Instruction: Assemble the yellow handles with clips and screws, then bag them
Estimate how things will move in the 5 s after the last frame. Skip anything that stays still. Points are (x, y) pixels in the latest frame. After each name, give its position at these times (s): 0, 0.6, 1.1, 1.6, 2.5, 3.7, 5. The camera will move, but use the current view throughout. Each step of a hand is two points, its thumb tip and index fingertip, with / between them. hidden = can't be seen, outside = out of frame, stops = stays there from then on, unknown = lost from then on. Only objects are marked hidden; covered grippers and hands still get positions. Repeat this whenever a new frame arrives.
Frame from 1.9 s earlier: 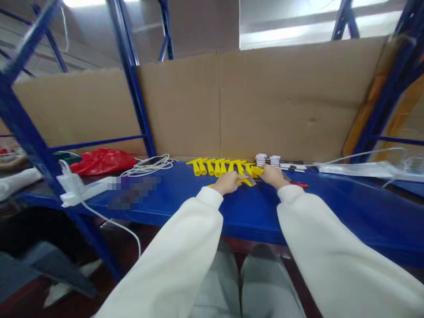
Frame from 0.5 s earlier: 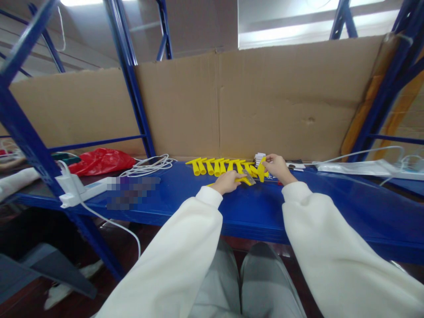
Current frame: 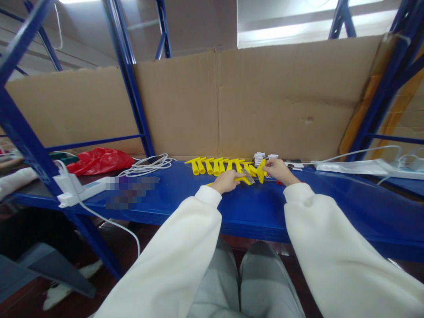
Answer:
yellow plastic clip plate: (261, 170) (259, 169) (260, 168) (251, 169) (245, 174) (253, 176) (253, 178)
left hand: (239, 182)/(245, 174) (240, 182)/(245, 174) (239, 183)/(245, 174) (239, 184)/(243, 168) (240, 183)/(245, 166) (247, 182)/(256, 177) (247, 183)/(256, 177)
right hand: (263, 168)/(264, 169) (263, 169)/(262, 169) (259, 169)/(261, 167) (252, 172)/(254, 168) (247, 176)/(248, 171) (252, 175)/(258, 174) (257, 167)/(252, 164)

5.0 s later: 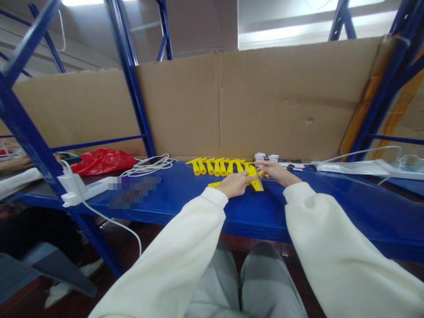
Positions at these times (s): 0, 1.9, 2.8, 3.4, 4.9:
yellow scraper handle with metal blade: (238, 183) (238, 184) (239, 184) (238, 183) (227, 179)
yellow plastic clip plate: (254, 178) (254, 180) (255, 182) (256, 180) (247, 173)
left hand: (248, 183)/(257, 177) (247, 185)/(255, 180) (248, 186)/(257, 182) (248, 184)/(255, 179) (238, 176)/(245, 169)

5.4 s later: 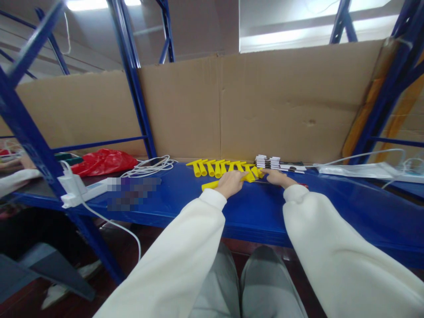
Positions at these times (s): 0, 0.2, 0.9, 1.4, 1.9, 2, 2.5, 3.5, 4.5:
yellow scraper handle with metal blade: (229, 181) (228, 181) (227, 182) (227, 182) (228, 182) (228, 182) (223, 166) (229, 191) (231, 192)
yellow plastic clip plate: (248, 176) (247, 176) (247, 176) (247, 176) (247, 176) (247, 176) (227, 147) (239, 173) (239, 173)
left hand: (241, 180)/(247, 172) (240, 179)/(246, 172) (242, 180)/(246, 173) (242, 180)/(246, 173) (243, 180)/(247, 173) (243, 179)/(247, 172) (232, 152)/(231, 157) (243, 178)/(243, 178) (242, 179)/(245, 179)

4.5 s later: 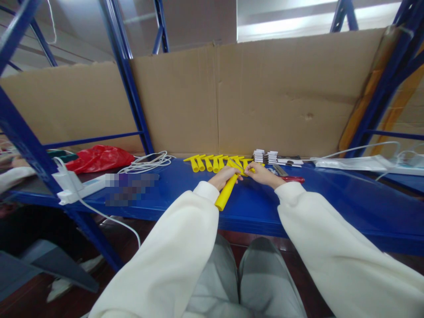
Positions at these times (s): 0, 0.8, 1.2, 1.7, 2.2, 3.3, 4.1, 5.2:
yellow plastic clip plate: (237, 167) (237, 165) (233, 163) (226, 164) (226, 166) stops
red-handled screwdriver: (288, 178) (288, 178) (286, 179) (283, 179) (282, 178) (280, 174) stops
left hand: (239, 173)/(242, 173) (241, 173)/(242, 173) (238, 171)/(238, 171) (230, 174)/(231, 175) stops
right hand: (245, 171)/(244, 173) (242, 172)/(243, 172) (251, 159)/(251, 159) (278, 176)/(283, 177) (279, 182)/(280, 180) (276, 178)/(278, 177) stops

